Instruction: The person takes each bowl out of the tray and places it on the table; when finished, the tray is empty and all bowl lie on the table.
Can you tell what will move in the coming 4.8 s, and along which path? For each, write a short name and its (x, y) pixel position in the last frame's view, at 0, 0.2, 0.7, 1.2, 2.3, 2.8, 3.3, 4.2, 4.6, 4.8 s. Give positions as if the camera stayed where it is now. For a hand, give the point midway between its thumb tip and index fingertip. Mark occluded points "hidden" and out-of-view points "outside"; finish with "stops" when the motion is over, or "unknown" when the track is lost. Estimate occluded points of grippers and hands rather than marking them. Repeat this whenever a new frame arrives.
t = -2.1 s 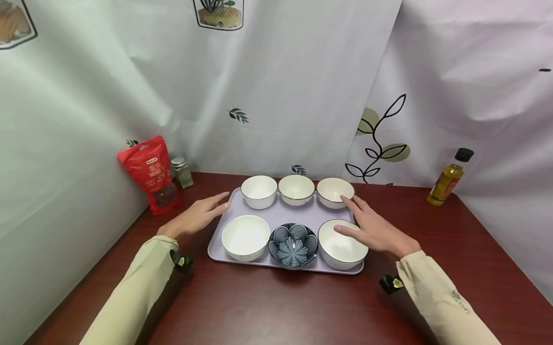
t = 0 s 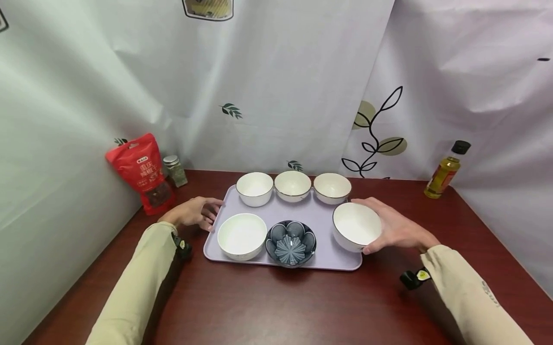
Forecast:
white bowl with dark rim: (357, 226) (364, 222) (377, 204) (375, 190) (372, 186) (378, 185) stops
cream bowl with brown rim: (332, 188) (332, 188) (332, 188) (332, 188) (332, 188) (332, 188) (332, 187) (332, 189) (350, 194) (362, 204)
right hand: (355, 227) (363, 222) (377, 202) (372, 192) (372, 185) (356, 179) (330, 184) (328, 189) (346, 194) (359, 203)

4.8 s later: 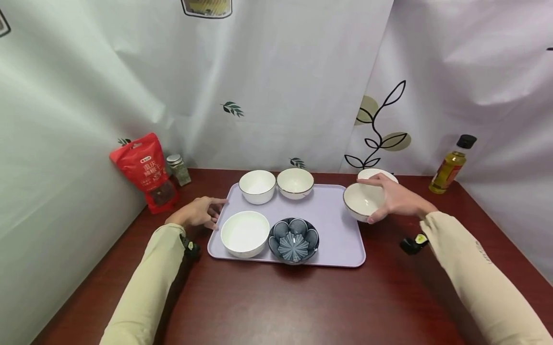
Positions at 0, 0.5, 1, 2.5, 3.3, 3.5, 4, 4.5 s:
cream bowl with brown rim: (365, 201) (395, 209) (419, 202) (417, 188) stops
right hand: (361, 201) (394, 209) (418, 200) (420, 182) (373, 178) (348, 195) (299, 242) (290, 244)

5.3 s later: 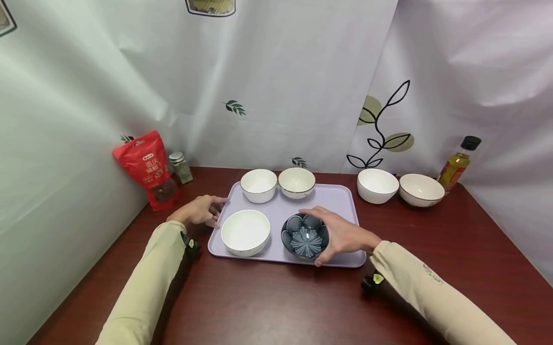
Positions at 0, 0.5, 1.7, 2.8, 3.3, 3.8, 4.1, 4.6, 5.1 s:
blue flower-patterned bowl: (305, 237) (356, 225) (390, 219) (385, 213) stops
right hand: (304, 239) (353, 228) (390, 221) (385, 214) (389, 210) (356, 204) (324, 192) (297, 182) (293, 181)

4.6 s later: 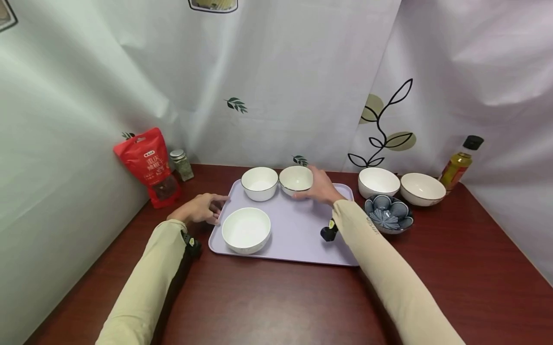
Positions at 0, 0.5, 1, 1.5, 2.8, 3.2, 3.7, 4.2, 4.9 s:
cream bowl with brown rim: (296, 181) (296, 181) (301, 184) (313, 187) (433, 207) (449, 215) (443, 223) stops
right hand: (298, 181) (294, 180) (300, 183) (311, 185) (436, 204) (453, 211) (445, 219) (443, 217) (445, 207)

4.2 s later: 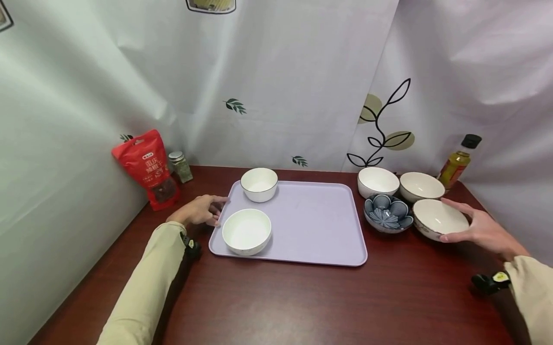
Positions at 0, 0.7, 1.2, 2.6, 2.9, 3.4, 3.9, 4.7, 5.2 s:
plain white bowl: (247, 232) (247, 232) (247, 232) (246, 231) (244, 231) (245, 230) (270, 227) (354, 234) (396, 250)
right hand: (442, 216) (445, 206) (387, 204) (249, 226) (241, 229) (241, 232) (267, 227) (352, 236) (392, 249)

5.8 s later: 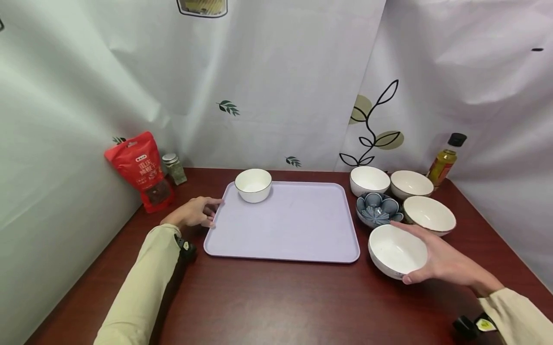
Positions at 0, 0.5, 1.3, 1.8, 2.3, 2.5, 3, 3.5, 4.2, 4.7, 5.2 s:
white bowl with dark rim: (253, 185) (253, 185) (253, 185) (253, 185) (253, 185) (253, 185) (253, 185) (252, 184) (254, 185) (266, 178) (278, 171)
right hand: (396, 252) (394, 253) (397, 249) (387, 219) (322, 194) (300, 189) (263, 182) (252, 183) (252, 184) (262, 179) (275, 171)

